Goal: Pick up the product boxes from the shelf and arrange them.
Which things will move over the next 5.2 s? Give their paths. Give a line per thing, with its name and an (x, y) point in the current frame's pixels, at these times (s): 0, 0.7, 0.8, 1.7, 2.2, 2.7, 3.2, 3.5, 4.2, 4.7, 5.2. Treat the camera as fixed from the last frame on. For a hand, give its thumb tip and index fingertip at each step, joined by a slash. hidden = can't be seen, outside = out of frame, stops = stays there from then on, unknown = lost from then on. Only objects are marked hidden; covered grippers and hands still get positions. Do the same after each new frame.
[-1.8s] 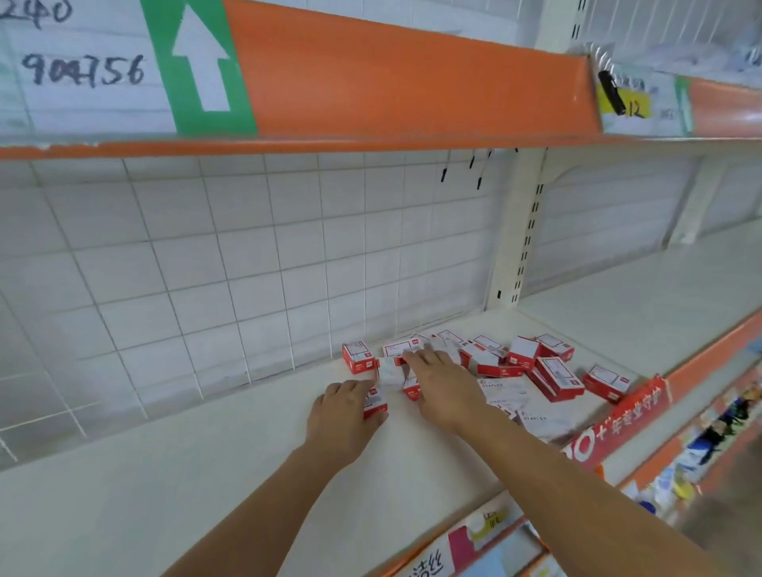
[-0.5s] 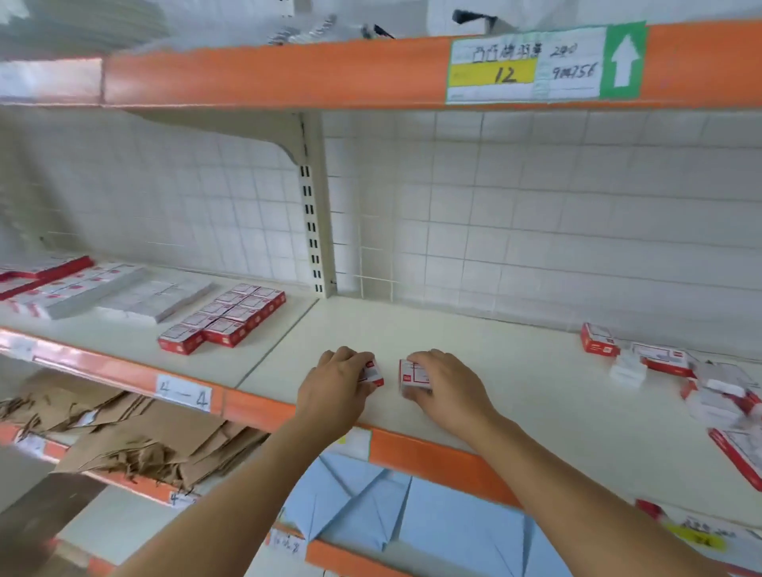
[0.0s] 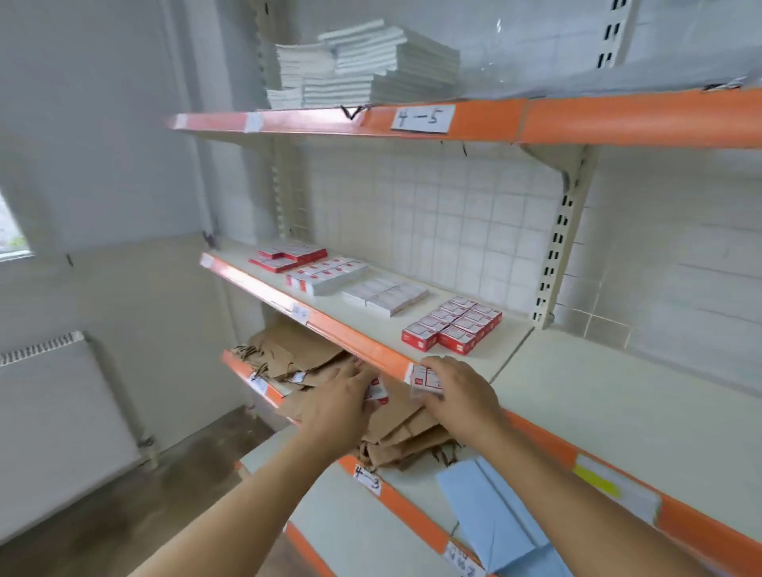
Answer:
flat red and white box: (376, 389) (230, 328) (226, 313) (216, 248) (253, 257) (326, 293) (305, 272) stops
small red and white box: (425, 378) (278, 317) (271, 306) (276, 265) (354, 292) (432, 343) (434, 332) (442, 330) (435, 323) (453, 357) (448, 363)
left hand: (376, 391)/(381, 360) (239, 331)/(243, 316) (235, 316)/(240, 300) (254, 274)/(264, 262) (318, 298)/(333, 285) (371, 325)/(387, 314) (407, 323)/(423, 299) (420, 340)/(444, 305) (424, 333)/(430, 311) (418, 342)/(430, 323) (416, 338)/(432, 322)
right hand: (411, 386)/(417, 357) (264, 325)/(270, 304) (258, 313)/(265, 293) (266, 266)/(278, 255) (343, 292)/(360, 279) (417, 342)/(439, 323) (426, 323)/(445, 312) (462, 321)/(444, 326) (433, 337)/(442, 310) (453, 366)/(460, 342) (466, 353)/(458, 334)

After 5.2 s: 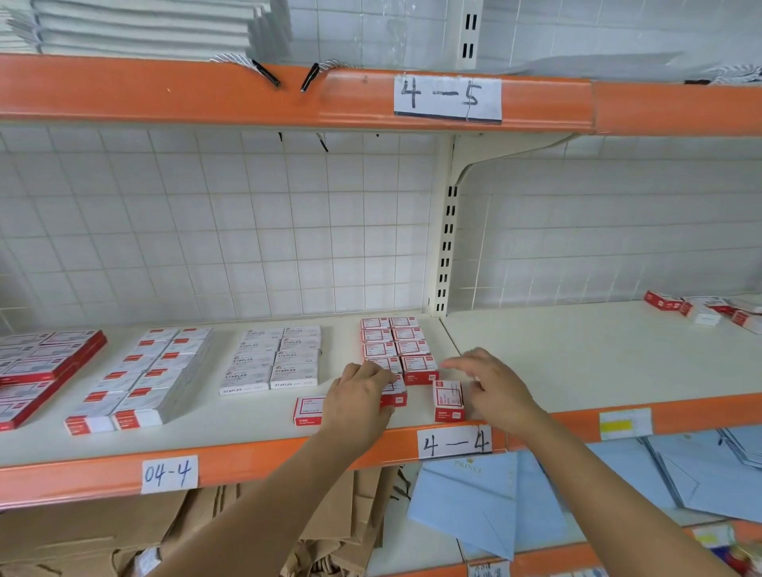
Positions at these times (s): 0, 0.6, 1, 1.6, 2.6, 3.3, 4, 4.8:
flat red and white box: (311, 410) (311, 410) (311, 410) (163, 400) outside outside hidden hidden
small red and white box: (449, 400) (428, 386) stops
left hand: (394, 393)/(396, 363) (392, 390)/(397, 364) (337, 388)/(330, 367) (151, 400)/(155, 379) outside (67, 382)/(92, 361) (473, 457)/(484, 429) (710, 388)/(713, 375)
right hand: (465, 378)/(438, 362) (425, 389)/(428, 364) (351, 395)/(345, 375) (241, 391)/(233, 361) (9, 392)/(13, 373) (106, 373)/(129, 348) (539, 480)/(551, 455) outside

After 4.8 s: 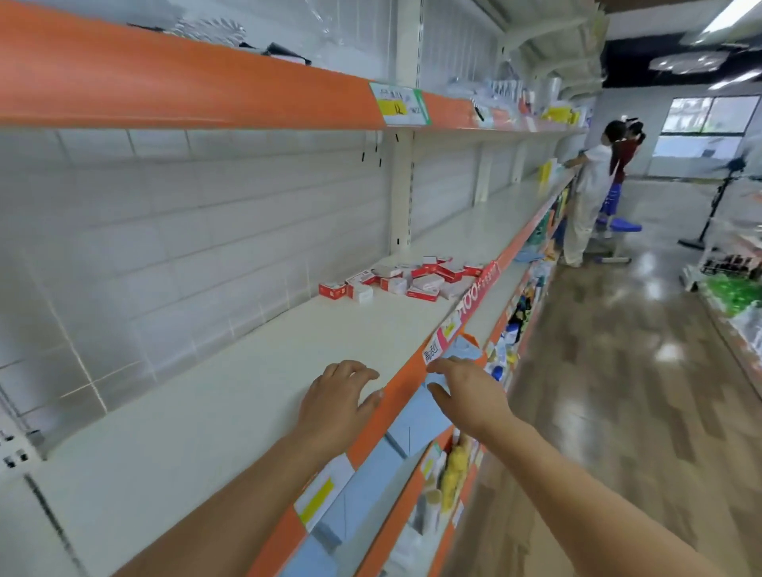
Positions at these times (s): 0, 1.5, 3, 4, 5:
small red and white box: (332, 289) (342, 289) outside hidden hidden
small white box with orange patch: (360, 292) (358, 290) outside hidden hidden
left hand: (380, 385)/(379, 366) (334, 301)/(338, 275) outside unknown
right hand: (430, 376)/(426, 357) (352, 294)/(352, 282) outside unknown

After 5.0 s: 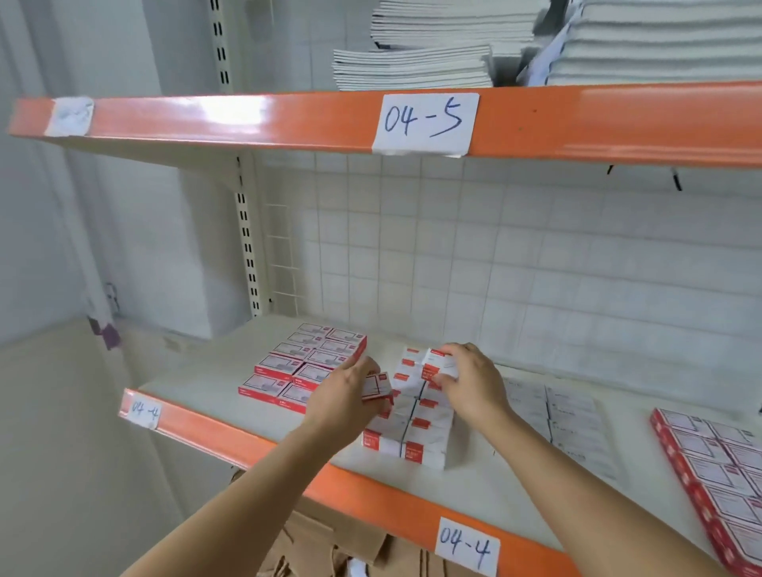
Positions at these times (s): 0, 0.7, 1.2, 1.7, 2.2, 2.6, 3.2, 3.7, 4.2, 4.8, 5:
small red and white box: (375, 387) (371, 359) (415, 367) (590, 445) (759, 520) (741, 454) (691, 419) stops
small white box with orange patch: (439, 365) (417, 349) stops
left hand: (388, 397)/(378, 369) (382, 367)/(375, 336) (422, 377)/(420, 338) (599, 463)/(592, 411) (747, 524)/(739, 470) (717, 460)/(695, 408) (679, 423)/(645, 383) (741, 429)/(707, 382) outside unknown
right hand: (437, 372)/(438, 344) (418, 350)/(421, 328) (428, 373)/(422, 337) (615, 464)/(591, 419) outside/(752, 476) outside/(740, 423) (718, 425)/(689, 393) (750, 425)/(744, 402) outside unknown

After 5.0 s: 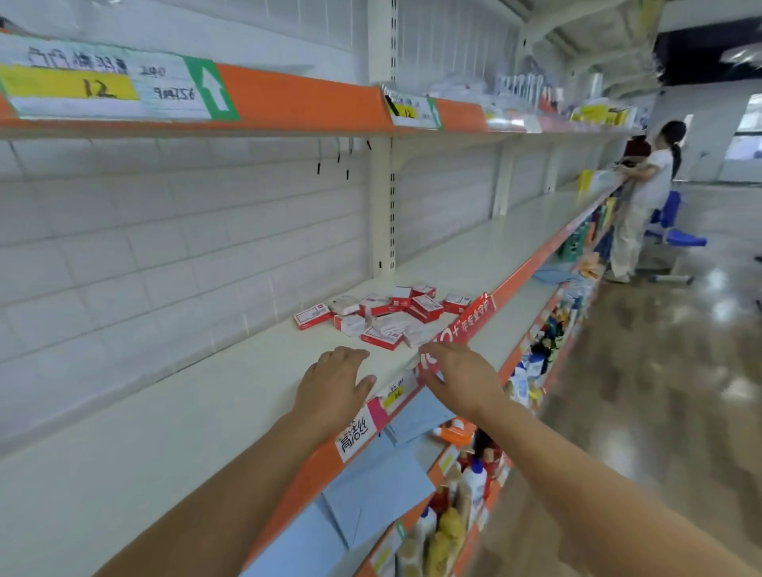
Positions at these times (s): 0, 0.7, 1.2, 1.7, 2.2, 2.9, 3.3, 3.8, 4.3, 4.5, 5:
flat red and white box: (381, 338) (391, 341) (381, 349) (311, 378) outside hidden hidden hidden hidden hidden hidden
white staples box: (394, 324) (390, 319) (387, 322) (339, 347) (179, 499) hidden hidden hidden hidden hidden hidden
left hand: (373, 370)/(368, 345) (394, 344)/(394, 321) (393, 347)/(379, 329) (330, 368)/(310, 354) outside/(97, 565) unknown
right hand: (423, 364)/(418, 341) (393, 319)/(387, 310) (391, 326)/(384, 308) (344, 347)/(325, 331) (195, 498)/(148, 479) unknown

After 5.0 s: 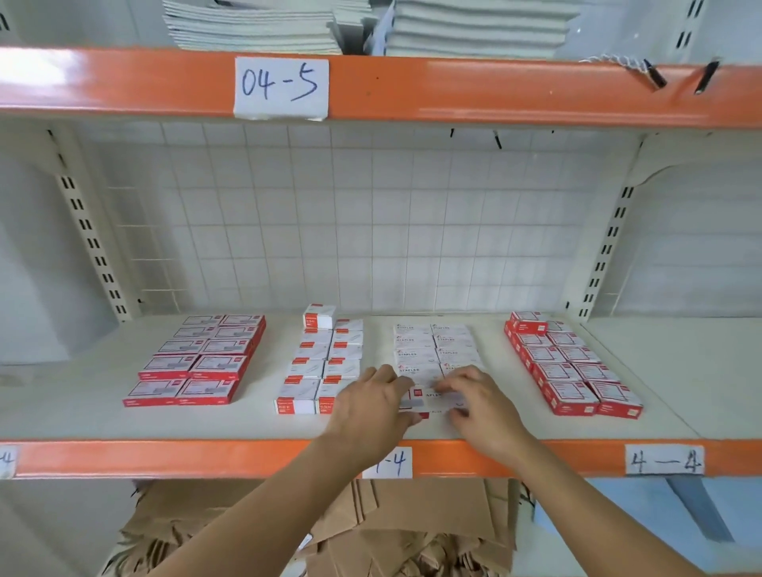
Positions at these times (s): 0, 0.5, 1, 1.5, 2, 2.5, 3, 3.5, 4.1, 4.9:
flat red and white box: (413, 400) (390, 386) (291, 381) (197, 383) (198, 382) (184, 379) (184, 379) hidden hidden hidden
white staples box: (445, 400) (428, 396) (428, 396) (428, 396) (428, 396) (428, 396) (428, 396) (428, 396) hidden hidden
left hand: (422, 403)/(415, 372) (399, 391)/(390, 349) (286, 394)/(272, 345) (139, 390)/(143, 363) (138, 386)/(145, 366) (215, 381)/(221, 355) (490, 473)/(496, 429) outside outside outside
right hand: (450, 406)/(431, 379) (402, 399)/(386, 347) (284, 387)/(272, 365) (178, 388)/(172, 368) (176, 384)/(172, 366) (250, 373)/(263, 350) (572, 482)/(595, 446) outside outside outside

